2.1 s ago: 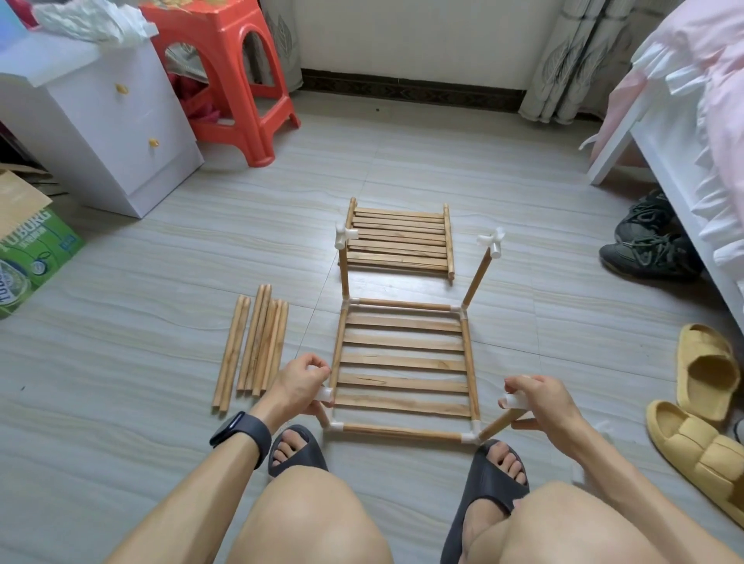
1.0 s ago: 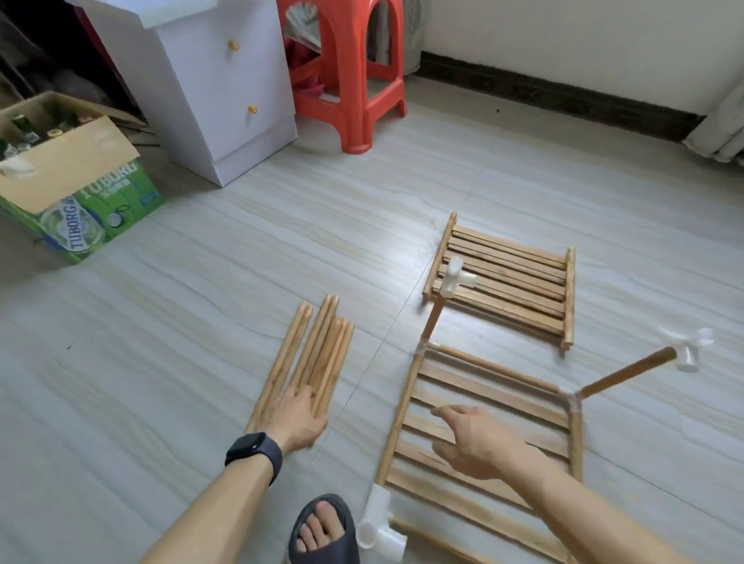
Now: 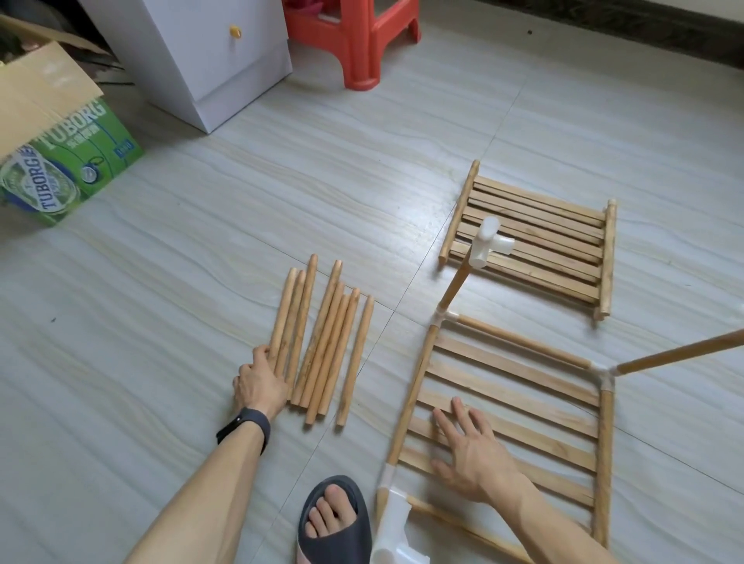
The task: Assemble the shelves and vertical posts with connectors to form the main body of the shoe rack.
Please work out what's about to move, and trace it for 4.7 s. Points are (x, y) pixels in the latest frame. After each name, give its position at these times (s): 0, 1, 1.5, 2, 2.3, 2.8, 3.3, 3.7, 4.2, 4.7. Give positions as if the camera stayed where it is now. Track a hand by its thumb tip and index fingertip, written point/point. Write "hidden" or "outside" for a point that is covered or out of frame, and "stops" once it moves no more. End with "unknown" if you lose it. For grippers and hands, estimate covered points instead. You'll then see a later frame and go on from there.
wooden rod: (279, 326) outside outside outside outside outside outside outside outside outside
left hand: (280, 378)/(268, 351) (448, 544)/(493, 443) (410, 493)/(424, 493) (400, 491)/(431, 515) (424, 503)/(429, 514) outside outside outside outside (413, 465)/(443, 477)
right hand: (434, 457)/(437, 403) outside outside outside outside outside outside outside outside outside

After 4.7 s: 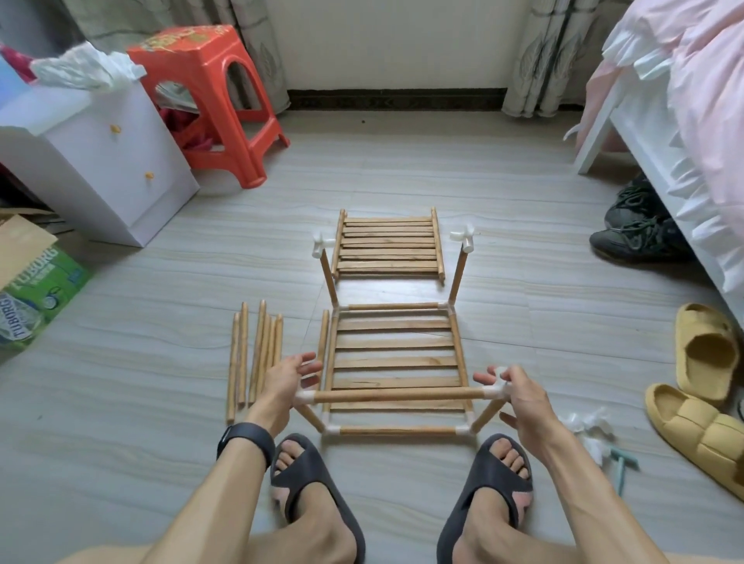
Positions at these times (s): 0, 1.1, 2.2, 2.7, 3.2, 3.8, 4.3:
wooden shoe rack frame: (395, 363) (410, 363) (395, 341) (395, 341) (400, 347) stops
wooden rod: (399, 394) (421, 393) hidden hidden (355, 387) hidden hidden
wooden rod: (243, 355) (243, 355) (241, 346) (230, 282) (411, 198) (418, 237) (418, 242)
left hand: (298, 357)/(318, 360) (332, 348)/(345, 359) (234, 393)/(221, 394) (226, 329)/(224, 327) (336, 223)/(331, 199) (333, 227)/(326, 242) (343, 228)/(335, 242)
right hand: (502, 373)/(483, 372) (530, 373)/(515, 373) (367, 375)/(365, 349) (338, 344)/(351, 344) (406, 194)/(396, 205) (421, 235)/(414, 237) (397, 243)/(385, 246)

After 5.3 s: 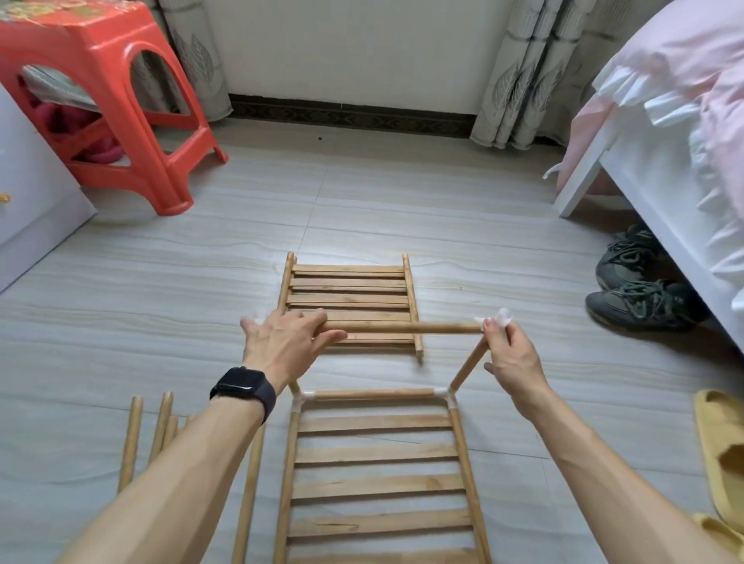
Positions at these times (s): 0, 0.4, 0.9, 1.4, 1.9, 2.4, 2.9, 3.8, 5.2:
wooden shoe rack frame: (375, 465) (378, 468) (376, 471) (376, 475) (377, 482) (379, 476) (377, 473) (381, 485) (381, 485)
slatted wooden shelf panel: (349, 302) (349, 302) (349, 302) (349, 302) (349, 302) (349, 302) (349, 302) (349, 302) (332, 302)
left hand: (344, 331)/(317, 339) (346, 326)/(319, 334) (349, 330)/(318, 339) (348, 330)/(318, 340) (353, 334)/(328, 339) (308, 301)/(290, 274) (286, 313)/(292, 331) (312, 455)/(297, 407) (310, 473)/(309, 427)
right hand: (485, 312)/(477, 330) (489, 318)/(486, 322) (491, 317)/(488, 321) (465, 313)/(487, 324) (469, 313)/(473, 327) (467, 312)/(467, 322) (463, 318)/(469, 324) (391, 382)/(414, 380) (390, 351)/(387, 351)

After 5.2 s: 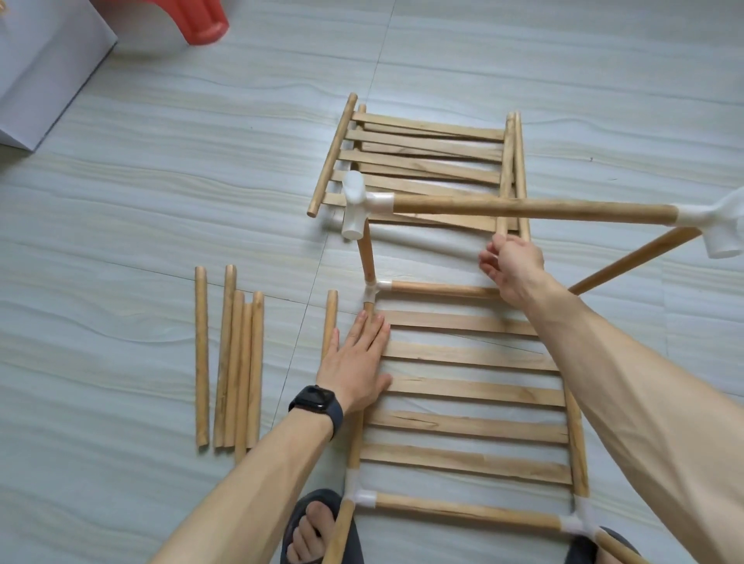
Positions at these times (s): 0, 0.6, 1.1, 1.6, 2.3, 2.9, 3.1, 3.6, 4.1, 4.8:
slatted wooden shelf panel: (421, 169) (351, 202) (327, 211) (219, 71) outside (648, 491) (633, 486) (614, 506) (617, 510) (643, 541)
left hand: (390, 367)/(388, 319) (280, 197)/(263, 199) (239, 255)/(247, 273) (89, 139)/(113, 168) (266, 499)/(311, 451) outside/(357, 489) (332, 547)/(353, 490) (320, 528)/(345, 483) (331, 529)/(338, 486) (342, 539)/(337, 505)
right hand: (495, 239)/(490, 240) (469, 233)/(460, 237) (446, 225)/(435, 238) (451, 306)/(450, 306) outside outside outside outside outside outside

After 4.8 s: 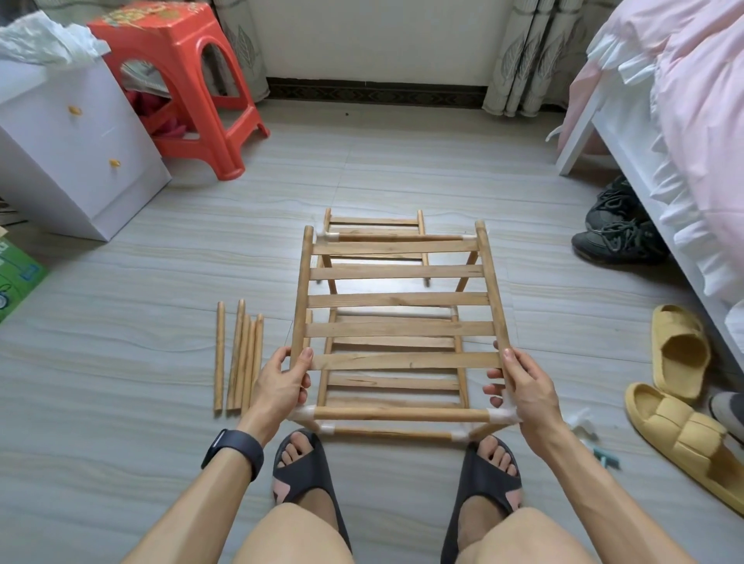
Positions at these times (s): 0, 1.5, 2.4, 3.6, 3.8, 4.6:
wooden shoe rack frame: (395, 370) (394, 366) (394, 359) (431, 325) (447, 316) (447, 312)
wooden rod: (401, 414) (401, 414) (401, 414) (526, 286) (524, 251) (524, 251)
wooden rod: (401, 237) (401, 237) (401, 237) (401, 237) (401, 237) (362, 288)
slatted wooden shelf panel: (399, 299) (401, 315) (400, 314) (438, 291) (447, 285) (448, 281)
left hand: (311, 348)/(309, 350) (309, 356)/(311, 367) (309, 353)/(312, 366) (348, 330)/(337, 338) (378, 339)/(376, 352) (375, 361)/(382, 368)
right hand: (504, 351)/(492, 348) (489, 364)/(486, 374) (487, 369)/(477, 394) (521, 304)/(534, 305) (426, 345)/(439, 327) (396, 375)/(389, 363)

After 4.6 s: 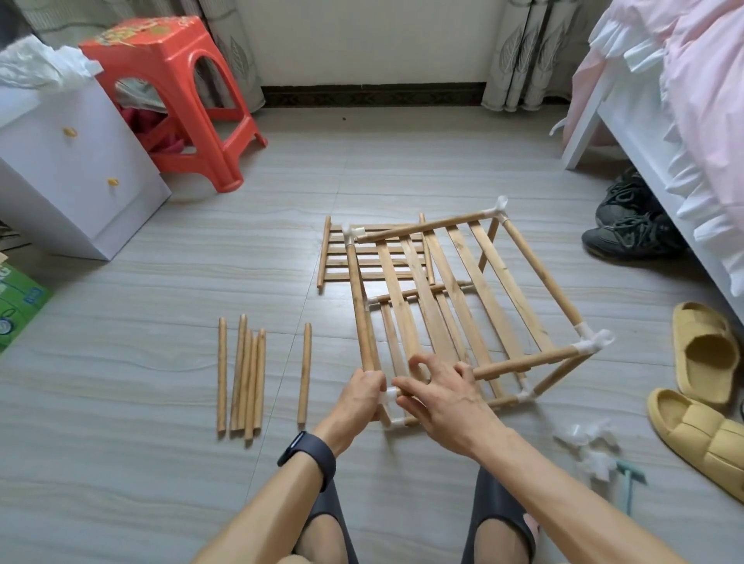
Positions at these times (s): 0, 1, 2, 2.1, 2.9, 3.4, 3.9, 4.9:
wooden shoe rack frame: (453, 320) (454, 318) (478, 314) (478, 316) (468, 315) (453, 313) (469, 327) (442, 318)
wooden rod: (360, 305) (393, 315) (393, 315) (393, 315) (393, 315) (393, 315) (504, 380) (559, 338)
slatted wooden shelf panel: (451, 293) (453, 296) (486, 280) (486, 280) (475, 281) (460, 283) (474, 297) (453, 296)
left hand: (377, 381)/(385, 389) (352, 329)/(359, 345) (351, 286)/(365, 306) (348, 287)/(364, 306) (358, 286)/(357, 311) (356, 327)/(375, 340) (411, 374)/(424, 399) (481, 422)/(474, 406)
right hand: (400, 397)/(392, 383) (455, 391)/(458, 404) (371, 270)/(373, 290) (370, 266)/(371, 284) (360, 273)/(364, 288) (354, 305)/(366, 318) (427, 428)/(432, 411) (485, 431)/(501, 402)

